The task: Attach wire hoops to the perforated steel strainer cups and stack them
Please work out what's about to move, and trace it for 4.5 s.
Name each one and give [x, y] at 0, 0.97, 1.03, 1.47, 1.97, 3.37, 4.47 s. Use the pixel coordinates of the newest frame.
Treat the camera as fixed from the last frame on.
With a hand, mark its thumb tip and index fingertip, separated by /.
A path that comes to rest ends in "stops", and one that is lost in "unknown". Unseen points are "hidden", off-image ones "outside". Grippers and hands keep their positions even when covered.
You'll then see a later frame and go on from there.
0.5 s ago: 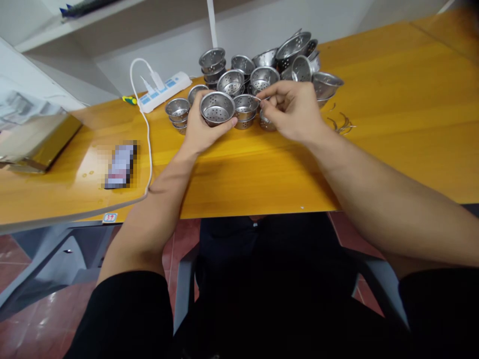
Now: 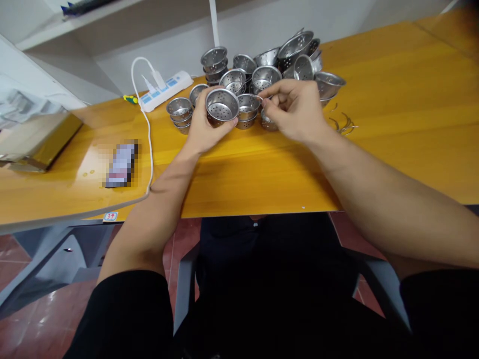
perforated steel strainer cup: [222, 106] [241, 118] [241, 117] [242, 117] [234, 114] [239, 123] [234, 115]
thin wire hoop: [253, 97] [246, 110] [246, 110] [247, 111] [245, 117] [243, 127] [237, 117]
left hand: [233, 125]/[222, 90] [255, 144]/[241, 104] [255, 145]/[241, 105] [252, 142]/[243, 106] [243, 127]/[243, 107] [248, 146]/[245, 112] [243, 138]/[239, 99]
right hand: [245, 104]/[250, 101] [237, 112]/[242, 112] [237, 112]/[241, 112] [237, 111]/[245, 110] [246, 128]/[249, 116] [242, 139]/[251, 132] [243, 137]/[239, 124]

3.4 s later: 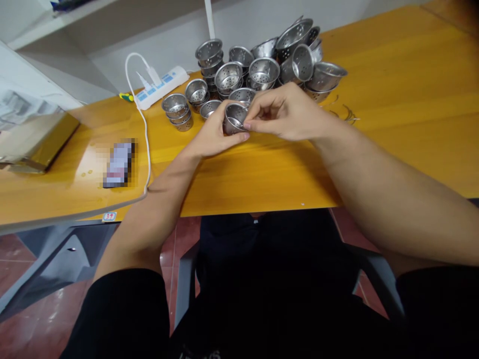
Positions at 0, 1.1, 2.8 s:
perforated steel strainer cup: [237, 119] [231, 110] hidden
thin wire hoop: [239, 123] [234, 112] hidden
left hand: [245, 143]/[243, 107] [240, 134]/[236, 94] unknown
right hand: [239, 136]/[248, 128] [240, 133]/[236, 120] [257, 90]/[256, 79]

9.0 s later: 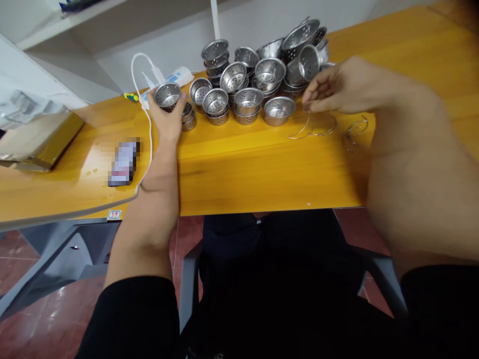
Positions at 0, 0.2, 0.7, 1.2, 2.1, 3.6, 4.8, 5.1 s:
perforated steel strainer cup: [168, 96] [167, 95] [236, 114] [248, 127] [238, 104] [235, 108] [247, 114] [248, 115]
thin wire hoop: [306, 121] [311, 109] [283, 101] [261, 103] [270, 87] [266, 90] [254, 105] [255, 107]
thin wire hoop: [302, 136] [299, 153] stops
left hand: [182, 98]/[163, 91] [186, 96]/[161, 86] [257, 137]/[239, 101] [256, 153]/[257, 111] [239, 132]/[232, 86] [246, 132]/[232, 88] [256, 141]/[244, 93] [258, 138]/[246, 99]
right hand: [305, 110]/[305, 106] [307, 101]/[309, 94] [275, 85]/[300, 63] [261, 96]/[267, 87] [264, 89]/[273, 82] [259, 95]/[270, 89] [242, 104]/[255, 107] [240, 103]/[251, 103]

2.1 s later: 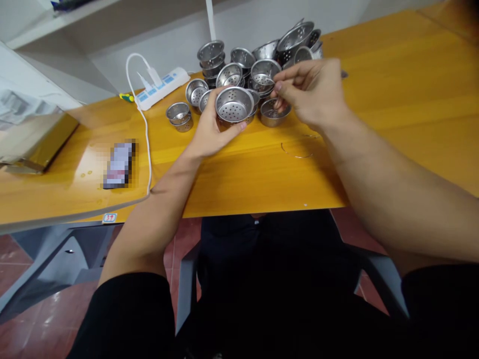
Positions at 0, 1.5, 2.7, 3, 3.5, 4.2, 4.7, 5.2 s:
perforated steel strainer cup: [234, 106] [231, 110] [243, 116] [244, 116] [241, 117] [241, 116] [240, 115] [237, 113]
thin wire hoop: [266, 89] [262, 92] [250, 107] [250, 109] [245, 120] [244, 120] [242, 119] [240, 116]
left hand: [236, 133]/[229, 87] [243, 133]/[229, 89] [252, 142]/[241, 95] [255, 139]/[242, 101] [251, 142]/[245, 103] [250, 139]/[244, 101] [253, 134]/[246, 99] [248, 132]/[239, 97]
right hand: [260, 90]/[269, 84] [255, 96]/[265, 90] [239, 106]/[251, 108] [236, 105]/[247, 105] [243, 126]/[256, 112] [245, 132]/[255, 114] [243, 131]/[252, 114] [245, 128]/[245, 118]

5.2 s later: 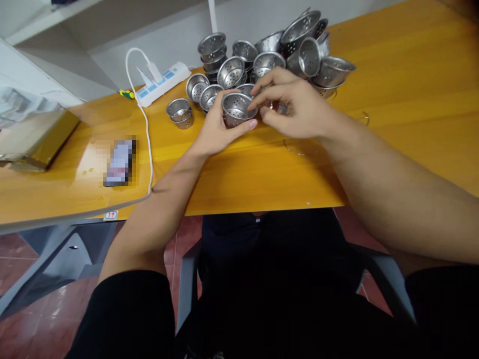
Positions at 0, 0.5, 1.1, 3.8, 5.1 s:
perforated steel strainer cup: [239, 109] [240, 110] [222, 94] [207, 84] [207, 84]
perforated steel strainer cup: [179, 109] [179, 109] [179, 109] [175, 104] [171, 85]
thin wire hoop: [296, 153] [296, 153] [296, 153] hidden [263, 99]
left hand: [249, 129]/[240, 92] [248, 132]/[243, 92] [235, 113]/[219, 73] [189, 110]/[173, 101] [189, 94]/[161, 70]
right hand: [246, 124]/[246, 114] [252, 132]/[235, 120] [266, 92]/[259, 75] [277, 158]/[288, 149] [252, 112]/[264, 106]

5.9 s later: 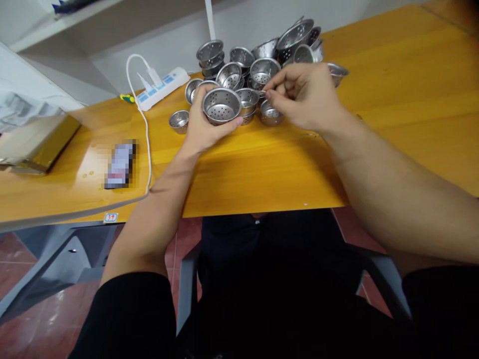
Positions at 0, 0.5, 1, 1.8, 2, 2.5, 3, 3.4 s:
left hand: [237, 127]/[220, 91] [237, 117]/[222, 82] [238, 130]/[225, 93] [240, 129]/[228, 86] [241, 130]/[226, 94] [235, 121]/[224, 83] [241, 130]/[227, 95] [236, 115]/[223, 81]

